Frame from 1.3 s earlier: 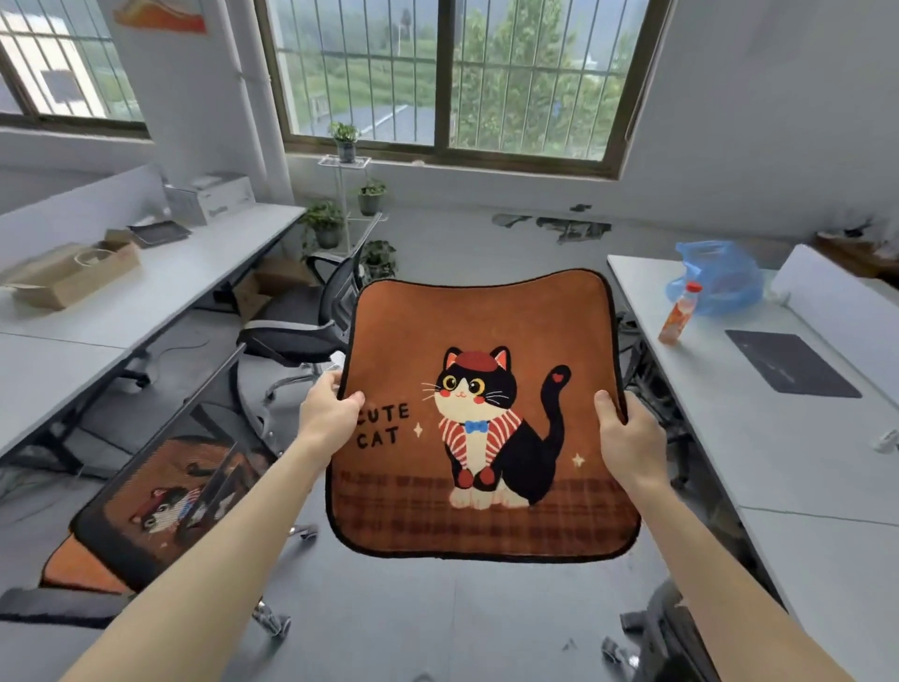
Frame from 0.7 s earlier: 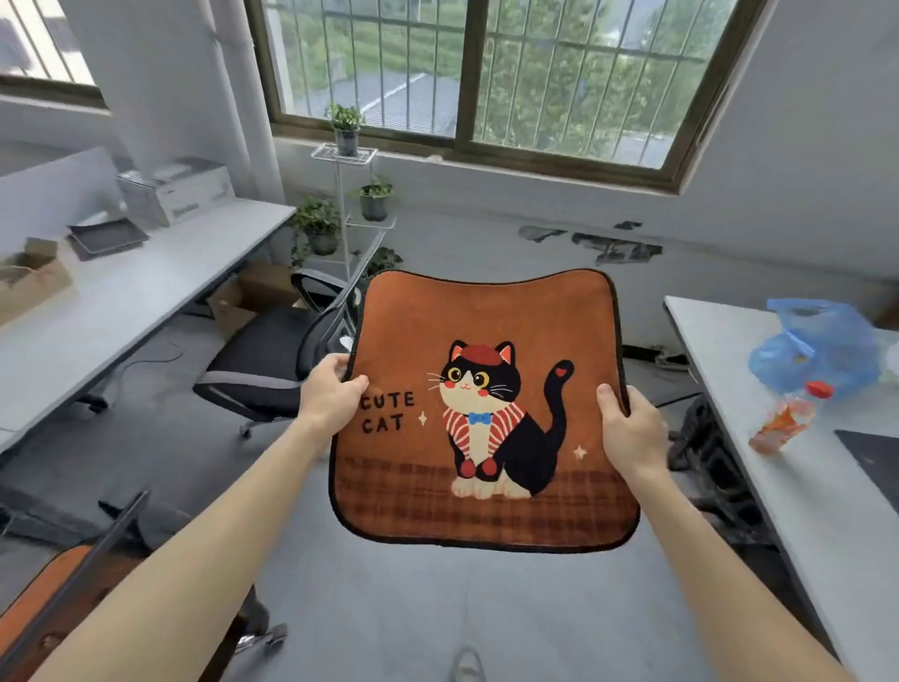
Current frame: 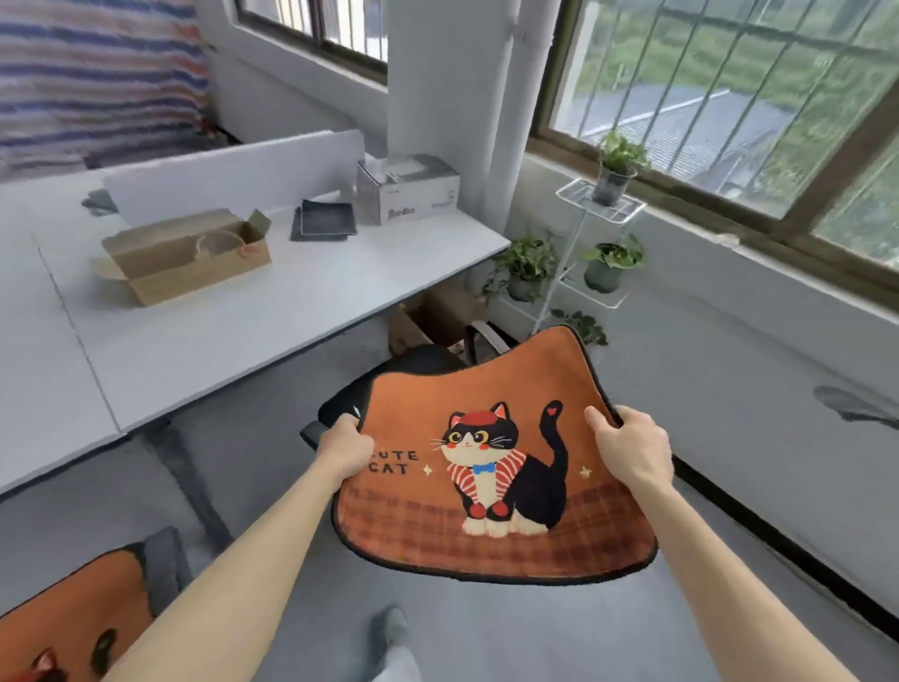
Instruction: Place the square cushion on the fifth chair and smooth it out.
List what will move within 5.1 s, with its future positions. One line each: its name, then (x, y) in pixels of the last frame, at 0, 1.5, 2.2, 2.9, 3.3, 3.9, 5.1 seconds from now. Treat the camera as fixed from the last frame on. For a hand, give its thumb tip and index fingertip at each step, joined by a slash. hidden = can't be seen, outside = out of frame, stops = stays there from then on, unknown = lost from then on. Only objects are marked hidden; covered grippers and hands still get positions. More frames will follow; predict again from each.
orange square cushion with cat print: (492, 467) (419, 396) (420, 410) stops
left hand: (363, 439)/(361, 429) (370, 430)/(368, 440) (386, 443)/(366, 438) (408, 430)/(386, 418) (393, 401)/(379, 404) (376, 396)/(355, 386) (463, 452)/(407, 448)
right hand: (592, 402)/(606, 407) (461, 364)/(461, 364) (462, 378)/(466, 373) (442, 399)/(437, 381) (429, 376)/(428, 375) (412, 363)/(412, 350) (448, 431)/(467, 402)

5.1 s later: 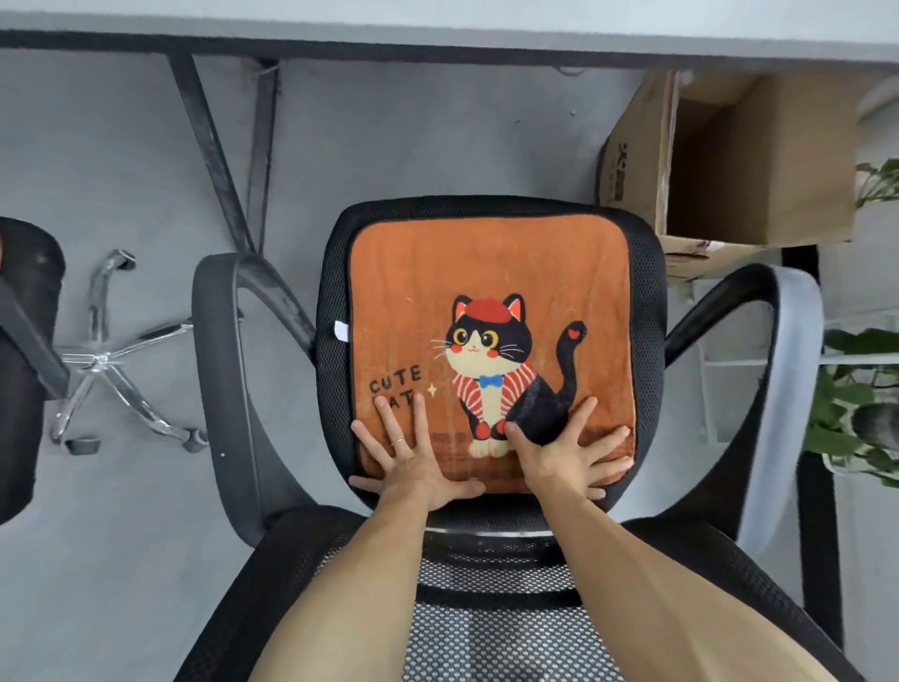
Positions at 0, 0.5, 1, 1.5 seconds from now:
left hand: (486, 489)/(412, 396) (386, 421)/(337, 382) (356, 386)/(352, 386) (357, 374)/(352, 375)
right hand: (504, 423)/(590, 401) (620, 438)/(655, 431) (630, 451)/(646, 448) (637, 437)/(643, 436)

